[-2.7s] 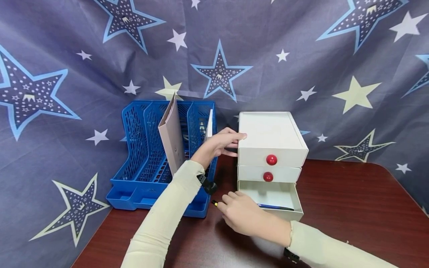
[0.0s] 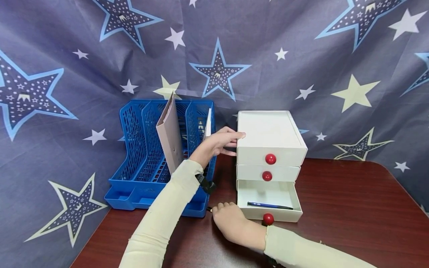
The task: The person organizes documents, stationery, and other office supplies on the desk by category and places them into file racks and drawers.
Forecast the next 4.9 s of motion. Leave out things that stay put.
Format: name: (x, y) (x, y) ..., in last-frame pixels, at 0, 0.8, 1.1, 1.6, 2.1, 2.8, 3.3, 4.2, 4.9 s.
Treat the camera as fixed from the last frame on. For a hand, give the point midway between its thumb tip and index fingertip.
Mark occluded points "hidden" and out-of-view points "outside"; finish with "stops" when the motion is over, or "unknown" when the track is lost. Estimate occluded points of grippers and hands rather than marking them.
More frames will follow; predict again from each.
yellow and black pen: (211, 210) (212, 214) (212, 215) (211, 218) (210, 220) (215, 218) (231, 199) (253, 192) (257, 193)
right hand: (215, 215) (216, 217) (217, 218) (216, 221) (216, 221) (222, 217) (238, 199) (258, 191) (262, 192)

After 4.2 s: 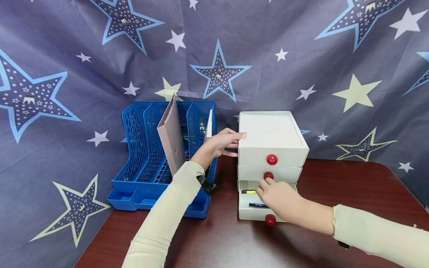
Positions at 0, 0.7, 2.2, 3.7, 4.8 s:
yellow and black pen: (253, 192) (258, 194) (256, 190) (272, 187) (272, 187)
right hand: (259, 192) (263, 193) (259, 195) (251, 225) (257, 226)

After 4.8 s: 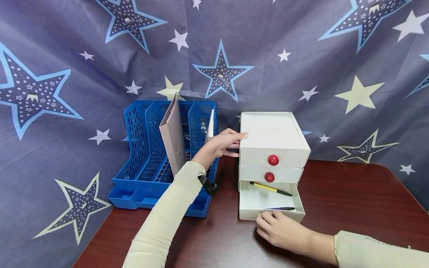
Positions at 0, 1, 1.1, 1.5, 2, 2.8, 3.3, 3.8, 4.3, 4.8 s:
white drawer with red knob: (271, 203) (271, 199) (271, 198) (270, 194) (270, 190) (270, 188) stops
right hand: (258, 227) (258, 218) (258, 215) (255, 208) (255, 201) (255, 197) (255, 193) stops

